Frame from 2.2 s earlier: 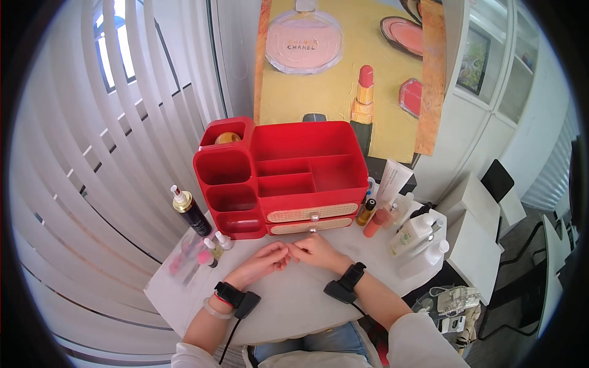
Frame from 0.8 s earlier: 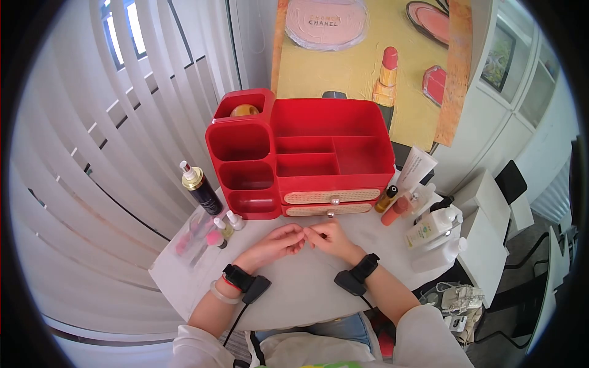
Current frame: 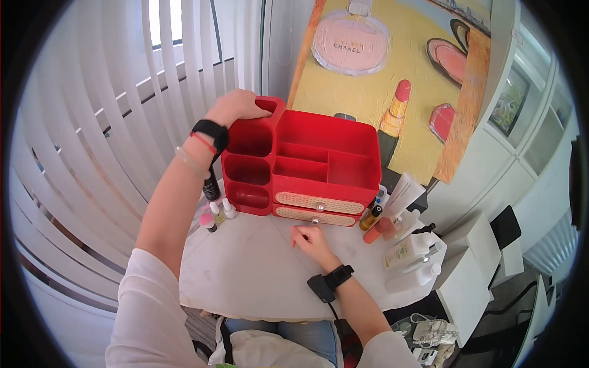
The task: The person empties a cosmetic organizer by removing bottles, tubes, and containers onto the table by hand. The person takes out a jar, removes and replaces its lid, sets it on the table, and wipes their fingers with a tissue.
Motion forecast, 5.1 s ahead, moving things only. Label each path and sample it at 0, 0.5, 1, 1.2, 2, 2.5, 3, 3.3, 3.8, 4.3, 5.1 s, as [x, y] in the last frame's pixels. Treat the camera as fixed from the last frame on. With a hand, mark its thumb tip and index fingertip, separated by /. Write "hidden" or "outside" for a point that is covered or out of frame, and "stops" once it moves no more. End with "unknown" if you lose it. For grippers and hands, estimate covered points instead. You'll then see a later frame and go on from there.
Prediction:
amber cosmetic jar: [260, 107] [261, 103] [277, 220] [277, 235] [281, 237] [277, 239] [276, 233] [275, 228] stops
copper jar lid: hidden hidden [292, 213] [288, 228] [289, 233] [286, 236] [287, 231] [290, 227] stops
left hand: [265, 112]/[251, 107] [262, 110]/[248, 101] [276, 237]/[280, 201] [274, 250]/[279, 217] [287, 254]/[286, 226] [280, 255]/[285, 228] [284, 252]/[287, 220] [283, 248]/[285, 218] [286, 241]/[283, 214] [287, 239]/[282, 214] [276, 218]/[284, 216]
right hand: [290, 230]/[293, 243] [291, 229]/[294, 241] [299, 222]/[289, 229] [289, 228]/[287, 228] [277, 237]/[292, 223] [273, 240]/[287, 228] [278, 239]/[287, 220] [280, 236]/[292, 215] [286, 222]/[294, 218] [291, 222]/[289, 219] [280, 225]/[294, 217]

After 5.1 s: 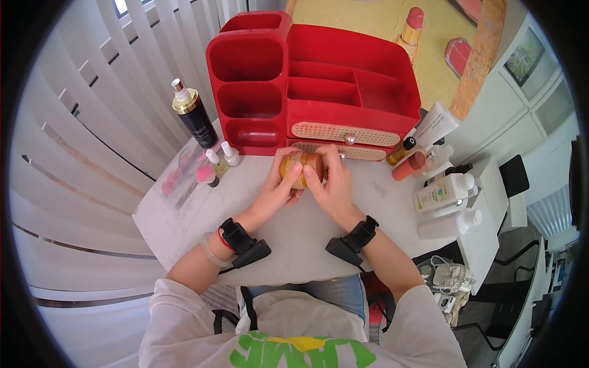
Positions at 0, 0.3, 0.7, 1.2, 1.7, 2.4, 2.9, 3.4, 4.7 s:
amber cosmetic jar: [293, 170] [290, 182] [293, 173] [288, 171] [285, 167] [279, 163] [280, 159] [286, 159] [298, 169]
copper jar lid: [314, 169] [305, 182] [312, 171] [306, 170] [303, 169] [308, 168] [312, 164] [304, 162] [310, 162]
left hand: [295, 161]/[302, 156] [284, 160]/[305, 175] [287, 159]/[302, 158] [283, 156]/[298, 155] [283, 154]/[294, 153] [262, 142]/[286, 153] [260, 141]/[287, 145] [268, 144]/[296, 144] [281, 157]/[309, 155]
right hand: [300, 168]/[316, 157] [291, 183]/[306, 162] [305, 184]/[313, 155] [300, 184]/[310, 154] [298, 181]/[307, 149] [301, 186]/[309, 147] [302, 185]/[319, 148] [306, 179]/[310, 144] [307, 171]/[313, 139]

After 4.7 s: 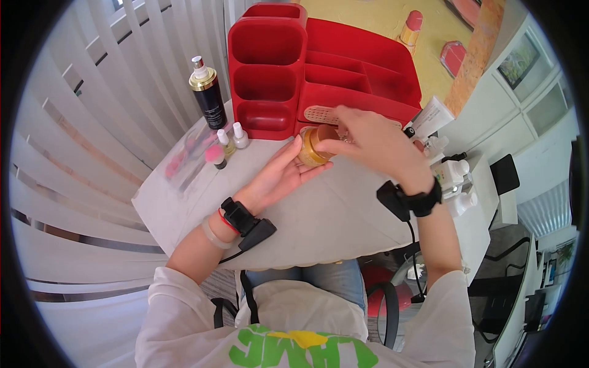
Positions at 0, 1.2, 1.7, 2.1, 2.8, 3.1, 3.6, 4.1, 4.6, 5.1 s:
amber cosmetic jar: [311, 149] [330, 165] [335, 168] stops
copper jar lid: [325, 141] [337, 158] stops
white tissue: hidden hidden [435, 270] [418, 271] [413, 260] [402, 225] [394, 205] stops
left hand: [298, 135]/[322, 136] [274, 119]/[287, 115] [303, 145]/[308, 153] [290, 133]/[300, 146] [324, 215]/[330, 198] [319, 210]/[325, 195] [273, 145]/[292, 160] [260, 137]/[293, 150] [241, 129]/[290, 130] [251, 135]/[301, 139]
right hand: [325, 147]/[330, 119] [332, 163]/[348, 147] [357, 239]/[367, 233] [413, 275]/[421, 274] [412, 263]/[418, 255] [402, 228]/[406, 218] [371, 332]/[370, 330] [365, 344]/[363, 343] [368, 348]/[365, 346] [401, 218]/[402, 204]

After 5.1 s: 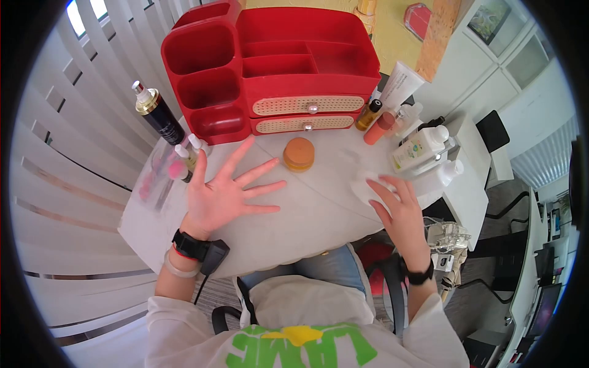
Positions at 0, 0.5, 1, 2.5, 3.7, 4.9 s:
white tissue: [370, 190] [279, 180] [330, 161] [261, 196] [321, 159] [285, 164]
left hand: [200, 147]/[252, 138] [208, 152]/[262, 149] [278, 243]/[286, 211] [290, 245]/[272, 227] [290, 255]/[281, 232] [170, 176]/[219, 126]
right hand: [378, 201]/[375, 186] [301, 189]/[287, 173] [341, 169]/[335, 156] [288, 213]/[268, 190] [326, 167]/[327, 146] [290, 179]/[285, 160]

